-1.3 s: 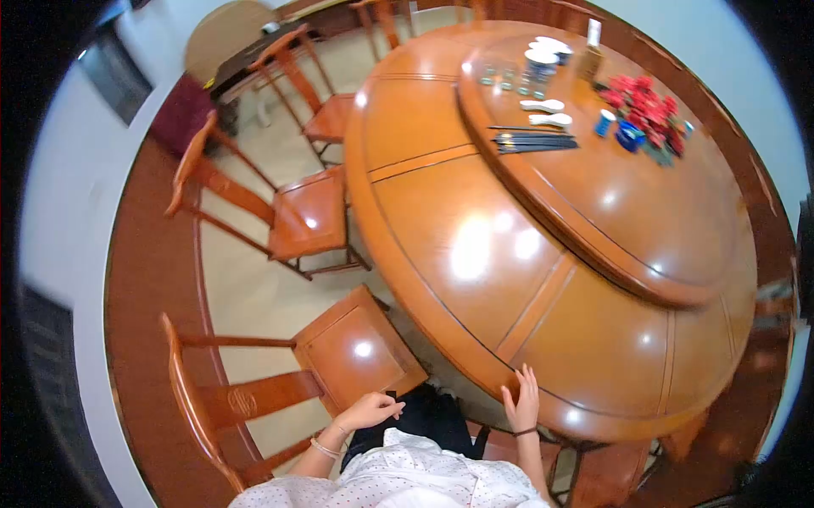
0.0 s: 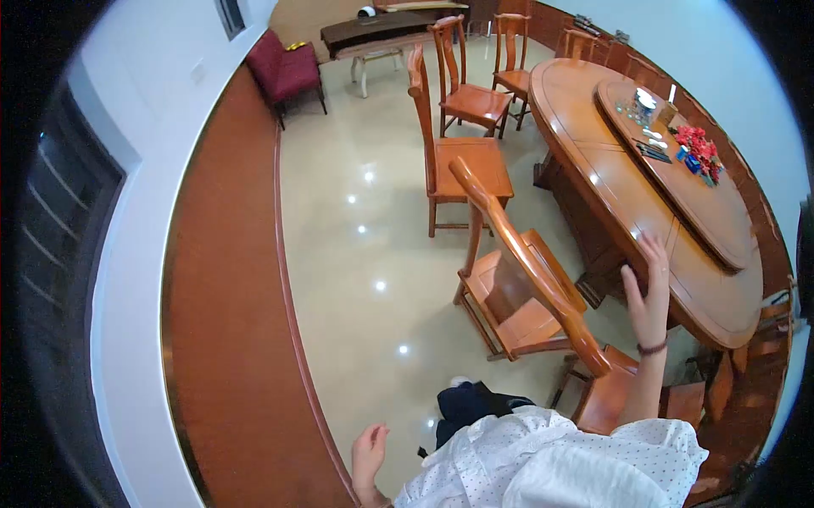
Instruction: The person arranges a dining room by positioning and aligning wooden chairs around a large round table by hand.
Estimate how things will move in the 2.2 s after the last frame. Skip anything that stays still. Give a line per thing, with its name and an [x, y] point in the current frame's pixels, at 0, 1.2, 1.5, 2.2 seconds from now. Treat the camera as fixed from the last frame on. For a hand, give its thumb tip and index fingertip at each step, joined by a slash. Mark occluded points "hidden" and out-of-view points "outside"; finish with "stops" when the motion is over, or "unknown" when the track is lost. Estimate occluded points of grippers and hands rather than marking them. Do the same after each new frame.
left hand: [381, 428]/[385, 425] [282, 143]/[282, 147] [299, 125]/[300, 129] [390, 52]/[390, 55]
right hand: [628, 272]/[640, 243] [332, 145]/[339, 154] [354, 94]/[361, 100] [410, 53]/[413, 58]

